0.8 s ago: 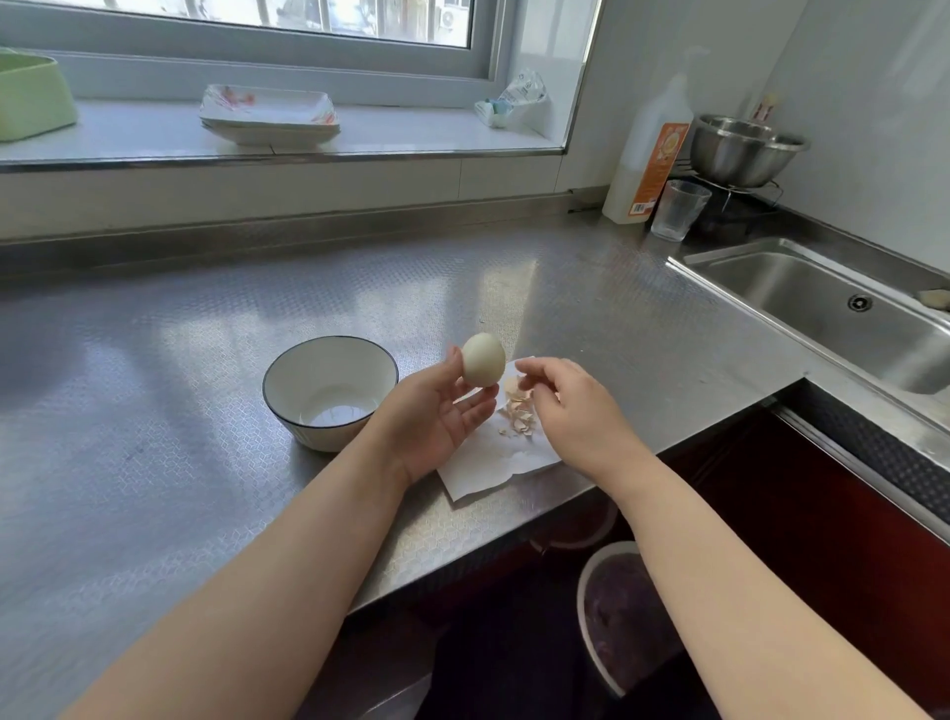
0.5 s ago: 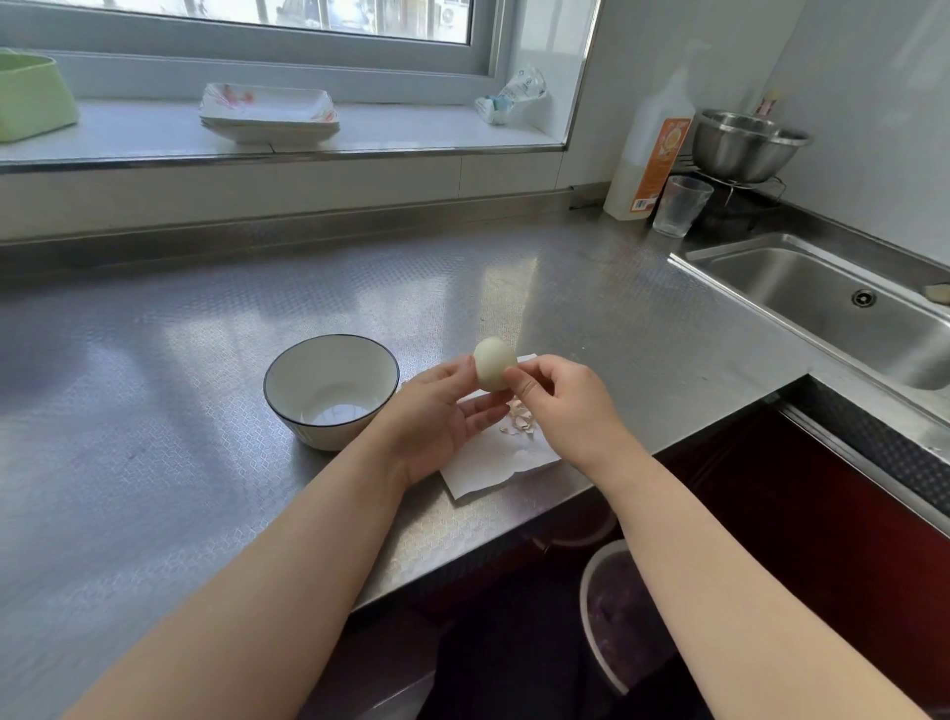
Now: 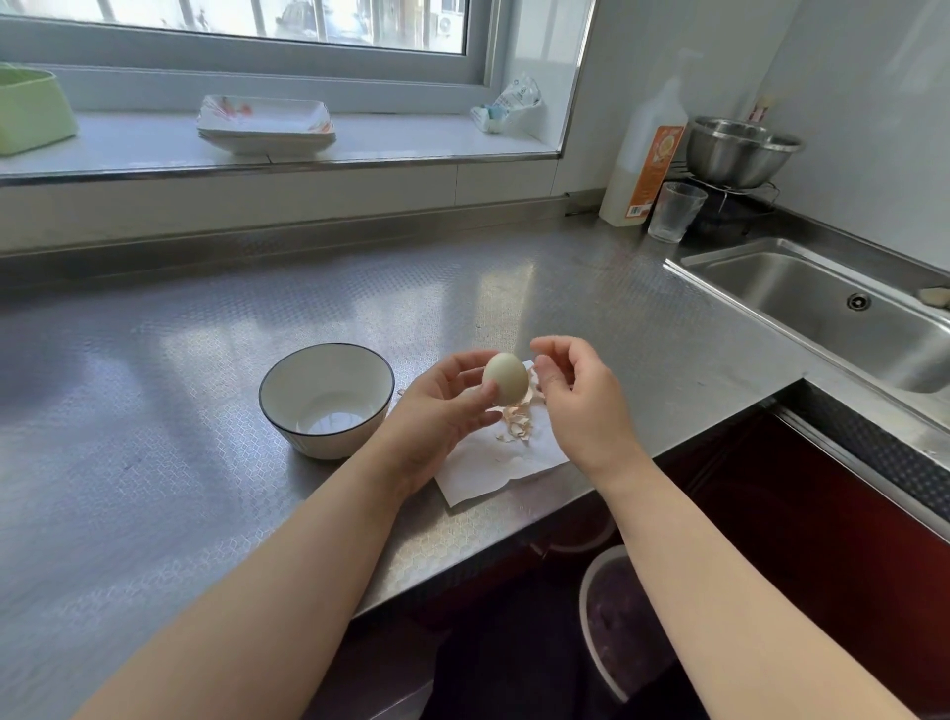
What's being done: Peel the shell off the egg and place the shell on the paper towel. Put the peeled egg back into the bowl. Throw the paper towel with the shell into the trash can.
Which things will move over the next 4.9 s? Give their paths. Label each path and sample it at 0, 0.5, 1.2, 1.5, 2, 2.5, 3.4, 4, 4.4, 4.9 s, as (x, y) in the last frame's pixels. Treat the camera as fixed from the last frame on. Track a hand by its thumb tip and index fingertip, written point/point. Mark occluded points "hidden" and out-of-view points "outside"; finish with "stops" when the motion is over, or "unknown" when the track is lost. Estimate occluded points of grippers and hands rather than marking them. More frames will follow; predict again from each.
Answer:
peeled boiled egg: (505, 379) (508, 395) (374, 329) (353, 354) (324, 388) stops
white paper towel with eggshell pieces: (499, 448) (499, 448) (499, 448) (499, 448) (499, 448) (531, 439) (555, 463) (573, 447) (604, 460) (724, 508)
left hand: (497, 384)/(507, 360) (507, 387)/(514, 374) (398, 330)/(380, 306) (335, 364)/(343, 352) (487, 380)/(506, 363) (439, 408)/(438, 390) (449, 459)/(467, 445) (515, 450)/(502, 423) (548, 453)/(532, 418) (628, 466)/(645, 496)
right hand: (537, 356)/(530, 346) (520, 371)/(519, 374) (552, 386)/(532, 384) (547, 390)/(529, 391) (590, 398)/(586, 400) (608, 435)/(615, 447) (595, 424)/(597, 421) (600, 438)/(568, 427) (587, 441)/(575, 447) (629, 471)/(625, 445)

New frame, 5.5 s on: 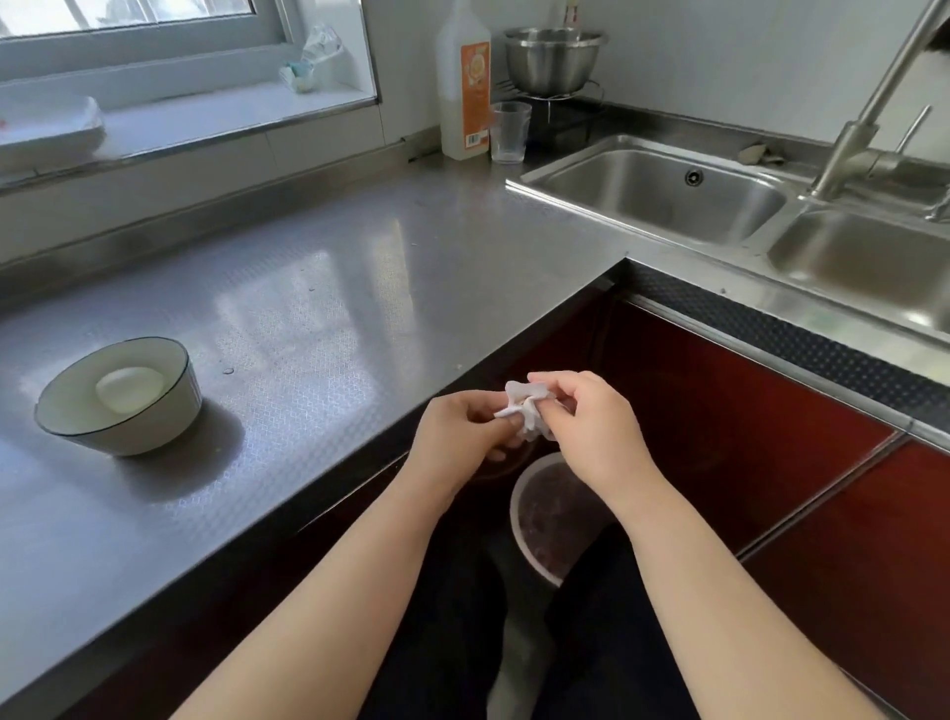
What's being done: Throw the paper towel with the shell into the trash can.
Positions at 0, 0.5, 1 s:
white paper towel with eggshell pieces: (525, 408) (575, 441) (599, 466)
left hand: (522, 415)/(530, 405) (568, 436)/(573, 433) (534, 447)/(542, 443)
right hand: (539, 391)/(527, 373) (569, 434)/(564, 428) (608, 464)/(605, 457)

